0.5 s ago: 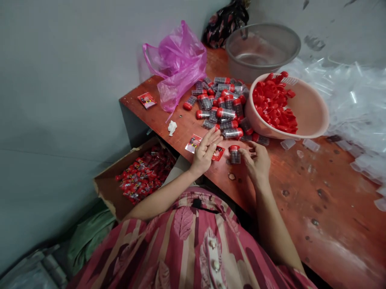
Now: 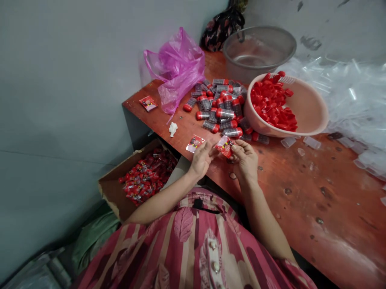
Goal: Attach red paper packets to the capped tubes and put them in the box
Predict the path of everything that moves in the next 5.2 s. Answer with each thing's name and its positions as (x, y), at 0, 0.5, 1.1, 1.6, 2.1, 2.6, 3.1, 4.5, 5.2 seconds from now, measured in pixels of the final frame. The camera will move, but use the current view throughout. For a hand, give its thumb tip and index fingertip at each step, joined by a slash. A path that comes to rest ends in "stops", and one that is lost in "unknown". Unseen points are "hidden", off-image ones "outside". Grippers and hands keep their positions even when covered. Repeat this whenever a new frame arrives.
red-capped clear tube: (235, 155) (235, 155) (235, 155) (235, 155) (232, 152) (226, 160) (225, 158) (219, 158) hidden
red paper packet: (225, 146) (222, 148) (227, 151) (224, 155) (216, 147) (216, 143) (220, 145) (214, 147) hidden
left hand: (212, 141)/(218, 137) (219, 147)/(221, 152) (226, 154)/(225, 156) unknown
right hand: (232, 145)/(237, 142) (229, 148)/(234, 145) (228, 148)/(224, 142) (230, 149)/(231, 142) (231, 157)/(236, 158) (224, 167)/(227, 165) (224, 165)/(227, 163) (222, 160)/(226, 155) (214, 154)/(214, 155)

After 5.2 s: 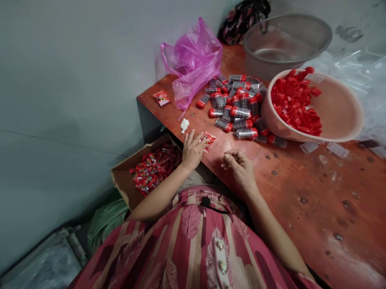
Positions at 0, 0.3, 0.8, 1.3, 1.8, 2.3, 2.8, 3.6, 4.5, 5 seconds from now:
red-capped clear tube: (246, 133) (246, 133) (246, 133) (247, 136) (220, 160) (225, 159) stops
red paper packet: (208, 141) (217, 140) (220, 152) (211, 145) (215, 143) (220, 144) (222, 142) (224, 141) (219, 142) (224, 147)
left hand: (207, 145)/(208, 140) (211, 146)/(213, 140) (222, 151)/(216, 156) (213, 145)/(212, 147) (216, 139)/(215, 143) (220, 141)/(217, 145) (229, 148)/(226, 153) (229, 150)/(225, 155) (225, 149)/(224, 152) (229, 157)/(224, 159)
right hand: (226, 155)/(226, 155) (220, 143)/(225, 137) (239, 135)/(236, 146) (245, 138)/(246, 138) (221, 170)/(221, 166) (225, 168)/(225, 165) (225, 166)/(226, 163) stops

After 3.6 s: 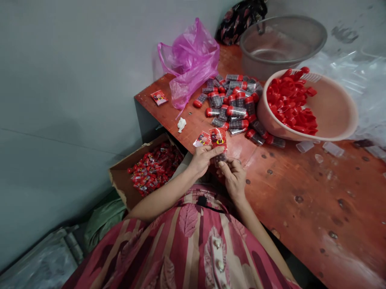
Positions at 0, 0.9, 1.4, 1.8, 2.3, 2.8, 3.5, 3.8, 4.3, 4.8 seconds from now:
red paper packet: (218, 139) (215, 140) (219, 145) (212, 148) hidden hidden hidden hidden hidden hidden
red paper packet: (202, 140) (202, 140) (202, 140) (202, 140) (202, 140) (205, 141) (219, 151) (220, 150) (209, 145) (207, 143)
left hand: (224, 148)/(221, 154) (220, 147)/(220, 151) (224, 155)/(219, 157) (219, 157)/(216, 160) (179, 153)/(186, 150) (202, 143)/(205, 139) (219, 153)/(216, 157) (221, 151)/(218, 156) (211, 145)/(210, 148) (208, 139)/(206, 140)
right hand: (222, 162)/(221, 160) (219, 163)/(219, 161) (220, 162)/(221, 160) (216, 165)/(220, 161) (210, 158)/(213, 157) (211, 155)/(212, 157) (227, 146)/(227, 142) (259, 131)/(259, 121) (248, 163)/(238, 160) (232, 161)/(232, 162)

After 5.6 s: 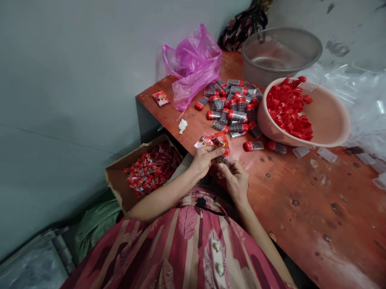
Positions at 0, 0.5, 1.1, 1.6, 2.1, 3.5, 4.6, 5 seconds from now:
red paper packet: (220, 143) (224, 143) (231, 153) (216, 139) (220, 141) hidden hidden hidden
red-capped clear tube: (253, 146) (253, 146) (253, 146) (253, 146) (253, 146) (253, 146) (227, 161) (225, 159)
red paper packet: (203, 141) (203, 141) (203, 141) (203, 141) (203, 141) (215, 141) (212, 140) (216, 138)
left hand: (224, 149)/(223, 151) (228, 152)/(226, 155) (231, 166)/(221, 170) (220, 145)/(220, 151) (224, 149)/(224, 156) (211, 146)/(213, 141) (214, 137)/(213, 140) (218, 137)/(216, 141)
right hand: (221, 165)/(222, 163) (223, 164)/(224, 164) (236, 153)/(237, 145) (224, 162)/(228, 155) (221, 164)/(223, 164) (219, 145)/(223, 139) (232, 165)/(227, 162) (227, 164)/(225, 160)

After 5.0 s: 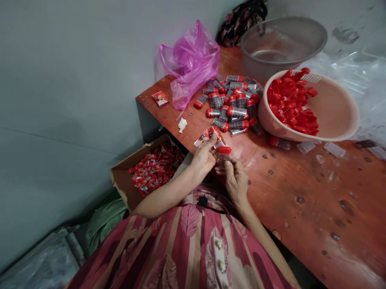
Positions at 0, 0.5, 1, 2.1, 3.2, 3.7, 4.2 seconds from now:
red paper packet: (216, 136) (222, 138) (224, 139) (214, 147) hidden hidden hidden
red paper packet: (201, 140) (201, 140) (201, 140) (201, 140) (216, 139) (223, 152) (215, 145)
left hand: (217, 135)/(215, 139) (227, 143)/(223, 145) (229, 149)/(228, 151) (220, 159)/(221, 160) (211, 144)/(213, 139) (219, 153)/(216, 156) (213, 145)/(213, 145)
right hand: (227, 162)/(225, 158) (227, 160)/(226, 156) (229, 159)/(225, 157) (220, 159)/(225, 158) (219, 141)/(223, 136) (259, 143)/(258, 137) (273, 149)/(272, 147)

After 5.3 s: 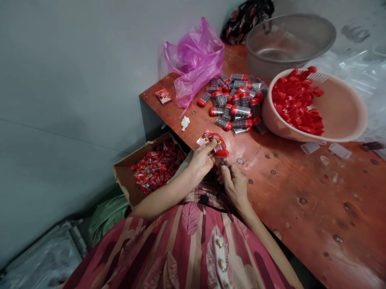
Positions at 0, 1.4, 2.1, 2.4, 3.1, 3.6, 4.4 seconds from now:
red-capped clear tube: (223, 159) (226, 153) (220, 155) (218, 157) (214, 159) (216, 157) hidden
left hand: (217, 140)/(215, 143) (227, 147)/(224, 152) (226, 151)/(222, 156) (220, 147)/(217, 156) unknown
right hand: (223, 167)/(220, 165) (225, 161)/(223, 161) (222, 163)/(222, 159) (220, 164)/(221, 163) (216, 165)/(218, 166) (217, 161)/(220, 160) (217, 154)/(218, 158)

